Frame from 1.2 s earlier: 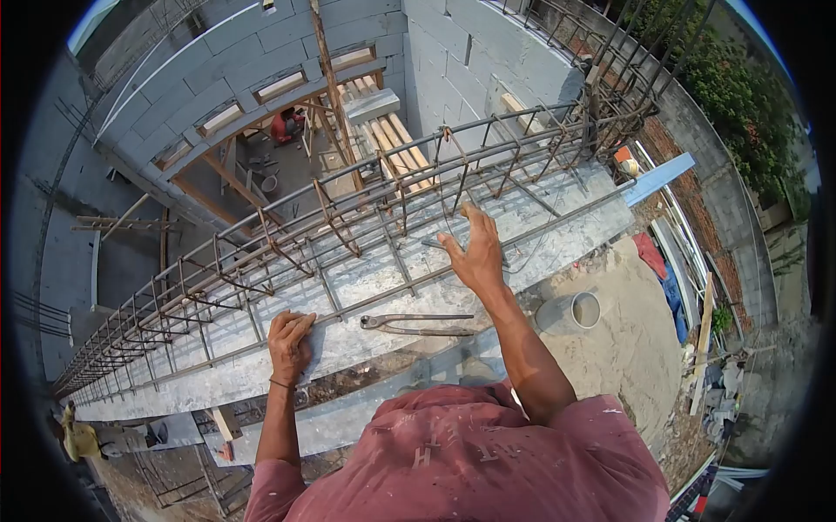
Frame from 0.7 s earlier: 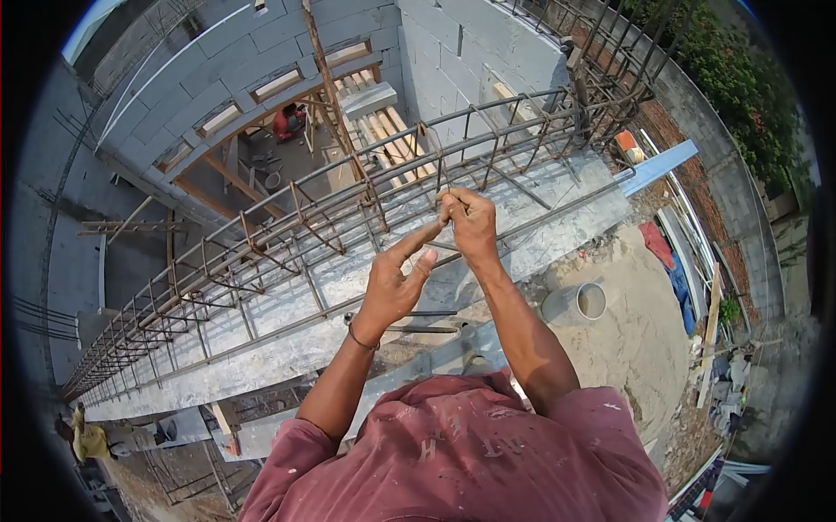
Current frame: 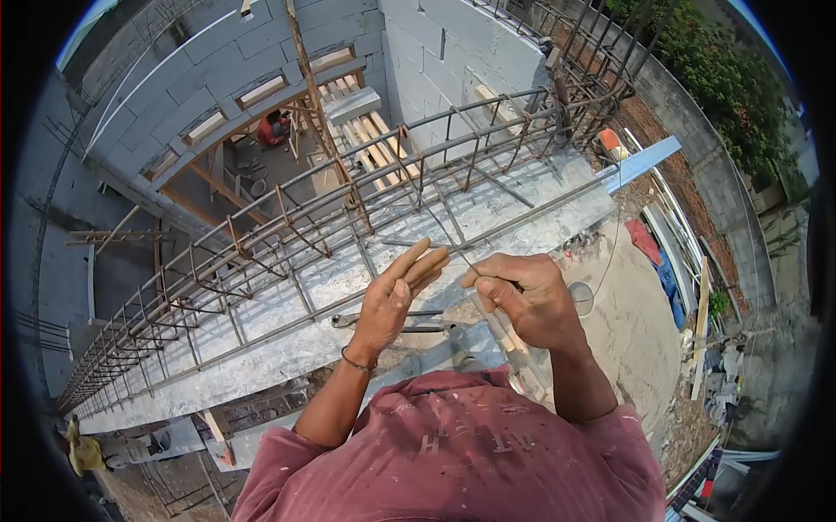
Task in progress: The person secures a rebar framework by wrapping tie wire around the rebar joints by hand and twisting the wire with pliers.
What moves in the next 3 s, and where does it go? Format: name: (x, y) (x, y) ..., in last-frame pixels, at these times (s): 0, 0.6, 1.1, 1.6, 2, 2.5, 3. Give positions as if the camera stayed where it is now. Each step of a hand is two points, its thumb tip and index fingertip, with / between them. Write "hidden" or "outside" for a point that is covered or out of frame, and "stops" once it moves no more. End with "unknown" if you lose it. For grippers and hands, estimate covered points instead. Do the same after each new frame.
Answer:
long thin tie wire: (457, 254) (457, 312) (387, 372) (385, 383) (339, 375) (473, 348) (498, 374)
bundle of short tie wires: (408, 243) (408, 243) (396, 240) (260, 306) (272, 303) stops
left hand: (423, 279)/(428, 242) (426, 322)/(440, 327) (392, 390)/(411, 387) (392, 402)/(411, 398) (329, 401)/(347, 394) (401, 300)/(458, 317) (469, 337)/(481, 340)
right hand: (479, 279)/(470, 279) (478, 297)/(476, 295) (417, 237)/(412, 230) (268, 301)/(263, 301) (350, 354)/(355, 357) (506, 363)/(497, 348) (524, 382)/(516, 372)

